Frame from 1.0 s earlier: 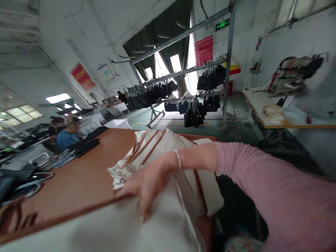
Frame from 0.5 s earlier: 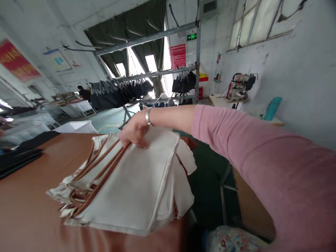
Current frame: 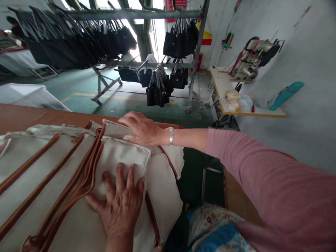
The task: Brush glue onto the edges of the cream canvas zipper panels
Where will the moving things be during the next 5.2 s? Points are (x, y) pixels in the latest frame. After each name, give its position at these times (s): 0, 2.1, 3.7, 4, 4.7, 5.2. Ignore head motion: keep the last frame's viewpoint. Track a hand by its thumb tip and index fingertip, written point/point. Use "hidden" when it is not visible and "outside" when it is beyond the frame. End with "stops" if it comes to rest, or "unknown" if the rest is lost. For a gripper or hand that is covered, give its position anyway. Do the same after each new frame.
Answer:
stack of cream canvas panels with brown trim: (100, 203) (79, 231) stops

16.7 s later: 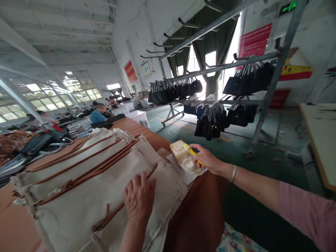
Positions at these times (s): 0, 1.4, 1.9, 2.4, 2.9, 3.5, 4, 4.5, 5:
cream canvas zipper panel: (155, 210) hidden (170, 222) (183, 225) (189, 224) (169, 224) hidden hidden hidden
cream canvas zipper panel: hidden (132, 222) (132, 222) (132, 222) (132, 222) (132, 222) (132, 222) (132, 222) (144, 242)
yellow-handled glue brush: (192, 152) (195, 156) (205, 159) (192, 172) (202, 159) (202, 176) (221, 138) (194, 155) (197, 168)
right hand: (193, 155)/(190, 147) (193, 159)/(192, 160) (201, 157)/(201, 160) (187, 170)/(189, 173) (195, 160)/(196, 164) (198, 178)/(201, 182) (216, 134)/(215, 138) (192, 158)/(190, 159) (196, 171)/(192, 171)

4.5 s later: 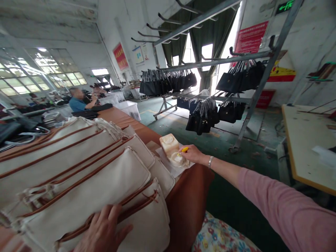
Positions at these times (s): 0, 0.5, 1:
cream canvas zipper panel: (134, 231) (121, 246) (138, 245)
yellow-handled glue brush: (183, 150) (185, 163) (190, 153)
left hand: (128, 221)/(124, 213) (156, 213)/(157, 209) (147, 219)/(147, 222)
right hand: (181, 153)/(179, 154) (185, 166)/(181, 165) (185, 154)/(183, 155)

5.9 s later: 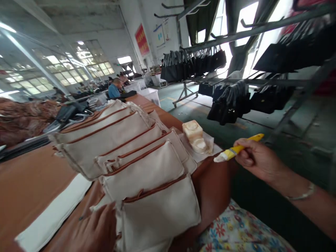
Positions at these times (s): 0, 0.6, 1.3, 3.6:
cream canvas zipper panel: (159, 213) (172, 205) (177, 197) (155, 201)
yellow-handled glue brush: (238, 148) (205, 139) (221, 138) (248, 138)
left hand: (128, 214)/(131, 201) (178, 187)/(177, 186) (175, 180)/(177, 177) (141, 181)/(140, 183)
right hand: (237, 143)/(236, 147) (204, 141)/(202, 141) (215, 139)/(212, 141) (250, 132)/(249, 136)

